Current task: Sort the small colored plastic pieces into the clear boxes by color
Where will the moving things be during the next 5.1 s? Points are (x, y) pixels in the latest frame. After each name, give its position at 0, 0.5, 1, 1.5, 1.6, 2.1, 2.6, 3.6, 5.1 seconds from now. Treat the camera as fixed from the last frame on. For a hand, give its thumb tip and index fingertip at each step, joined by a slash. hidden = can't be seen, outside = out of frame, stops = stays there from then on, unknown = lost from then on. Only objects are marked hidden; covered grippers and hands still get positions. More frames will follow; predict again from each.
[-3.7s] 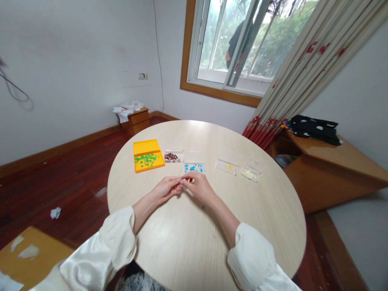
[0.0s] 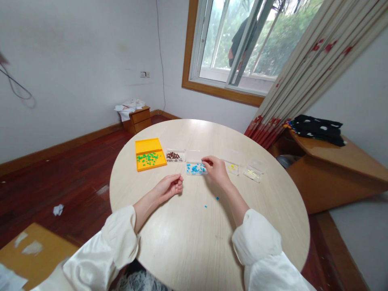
small blue plastic piece: (218, 198) (218, 198) (218, 198) (217, 198) (217, 199) (212, 190) (210, 174) (203, 186) hidden
small blue plastic piece: (206, 206) (206, 206) (206, 206) (206, 206) (206, 206) (206, 206) (206, 206) (200, 186) hidden
left hand: (182, 176)/(181, 180) (181, 175)/(181, 181) (181, 176)/(181, 181) (182, 176)/(181, 182) (182, 177)/(181, 182) (182, 176)/(181, 182) (202, 202)/(203, 200) (202, 189)/(199, 188) (192, 167)/(187, 154)
right hand: (204, 163)/(200, 162) (204, 160)/(202, 163) (205, 162)/(202, 164) (216, 200)/(213, 197) (218, 202)/(214, 200) (212, 190)/(210, 189) (210, 173)/(208, 173) (205, 188)/(202, 185) (209, 181)/(209, 171)

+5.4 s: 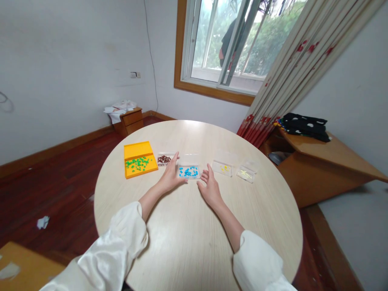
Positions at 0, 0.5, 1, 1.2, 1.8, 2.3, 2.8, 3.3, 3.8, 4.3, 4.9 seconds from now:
clear box of brown pieces: (167, 159) (167, 159) (167, 159) (167, 159) (167, 159) (167, 159) (167, 159) (168, 160) (169, 162) (169, 162) (175, 169)
clear box of yellow pieces: (222, 168) (222, 168) (222, 168) (222, 168) (221, 167) (221, 166) (221, 166) (221, 165) (221, 165) (220, 166) (210, 167)
left hand: (187, 180)/(178, 152) (185, 183)/(189, 173) (185, 183)/(189, 174) (185, 183)/(189, 173) (185, 183)/(189, 173) (184, 181)/(188, 172) (179, 158)/(179, 148) (166, 154)/(169, 143) (166, 172)/(170, 162) (168, 170)/(170, 163) (171, 174)/(175, 170)
right hand: (198, 181)/(207, 164) (197, 183)/(197, 168) (204, 182)/(198, 169) (213, 171)/(220, 156) (219, 167)/(221, 160) (221, 169)/(218, 165) (222, 172)/(218, 164) (222, 172)/(218, 164) (222, 173)/(217, 164) (219, 172)/(216, 162) (211, 172)/(215, 162)

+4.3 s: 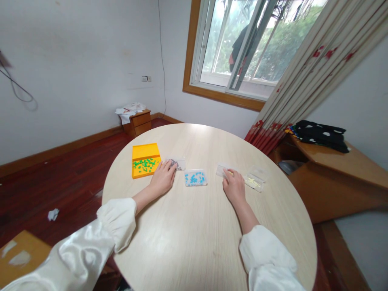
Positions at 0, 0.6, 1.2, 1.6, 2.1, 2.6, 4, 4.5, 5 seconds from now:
yellow case with green pieces: (147, 162) (147, 162) (147, 162) (147, 162) (147, 162) (147, 162) (149, 161) (154, 162) (156, 164)
clear box of brown pieces: (175, 165) (181, 172) (185, 172) (185, 172) (184, 173) (193, 180) stops
clear box of blue pieces: (196, 178) (196, 178) (198, 188) (197, 194) (197, 183) (194, 176) stops
clear box of yellow pieces: (226, 172) (216, 173) (200, 183) (198, 190) (202, 178) (197, 171) stops
left hand: (173, 173)/(176, 166) (177, 177)/(180, 174) (180, 181)/(185, 175) (179, 181)/(185, 175) (180, 180)/(185, 176) (185, 181)/(181, 184) (139, 158)/(137, 148) (139, 156)/(142, 151) (158, 168)/(155, 155)
right hand: (226, 178)/(223, 168) (217, 177)/(221, 168) (202, 194)/(202, 176) (202, 203)/(202, 181) (203, 190)/(207, 171) (196, 185)/(202, 169) (195, 189)/(202, 170) (196, 189)/(202, 170) (198, 187)/(205, 168)

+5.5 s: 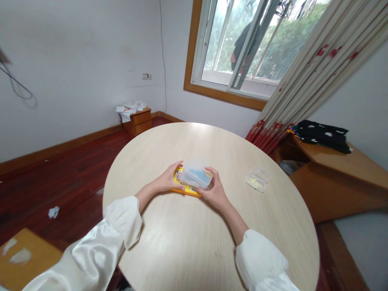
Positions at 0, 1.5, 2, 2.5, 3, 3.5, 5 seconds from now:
yellow case with green pieces: (187, 183) (188, 183) (188, 183) (188, 183) (188, 184) (192, 185) (250, 183)
clear box of brown pieces: (194, 181) (192, 181) (193, 180) (193, 181) (193, 180) (197, 182) (255, 183)
clear box of blue pieces: (196, 177) (194, 175) (195, 175) (195, 175) (195, 175) (199, 177) (257, 178)
clear box of yellow pieces: (198, 172) (195, 169) (197, 169) (197, 169) (197, 169) (200, 171) (260, 173)
small clear box of cream pieces: (256, 181) (256, 181) (259, 181) (254, 181) (252, 175) (210, 170) (266, 172)
left hand: (184, 189)/(182, 161) (185, 186)/(187, 168) (179, 194)/(184, 164) (179, 194)/(184, 165) (176, 196)/(184, 166) (185, 194)/(191, 170) (165, 166)/(168, 163)
right hand: (196, 188)/(205, 168) (240, 173)/(266, 161) (249, 185)/(283, 171) (251, 181)/(253, 178) (248, 176)/(251, 172) (209, 174)/(210, 167) (223, 174)/(228, 164)

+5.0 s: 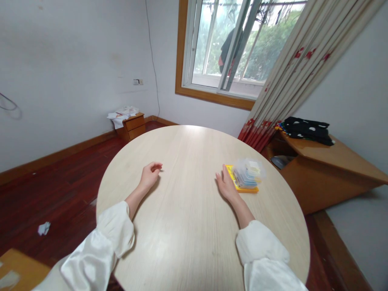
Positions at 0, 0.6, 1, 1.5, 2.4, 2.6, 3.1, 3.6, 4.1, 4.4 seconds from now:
yellow case with green pieces: (241, 180) (264, 187) stops
clear box of brown pieces: (246, 179) (269, 186) stops
clear box of blue pieces: (247, 175) (272, 182) stops
clear box of yellow pieces: (249, 170) (277, 178) stops
small clear box of cream pieces: (254, 168) (284, 176) stops
left hand: (159, 171)/(162, 167) (175, 179)/(174, 166) (184, 201)/(183, 175) (184, 198)/(184, 179) (155, 167)/(146, 175) (153, 169)/(145, 177) (126, 203)/(113, 217) (114, 230)/(99, 254) stops
right hand: (216, 173)/(220, 163) (216, 182)/(217, 169) (195, 200)/(198, 176) (193, 199)/(197, 179) (213, 184)/(219, 198) (213, 185)/(219, 199) (223, 197)/(232, 216) (245, 226)/(256, 255) (239, 232)/(253, 263) (234, 234)/(247, 264)

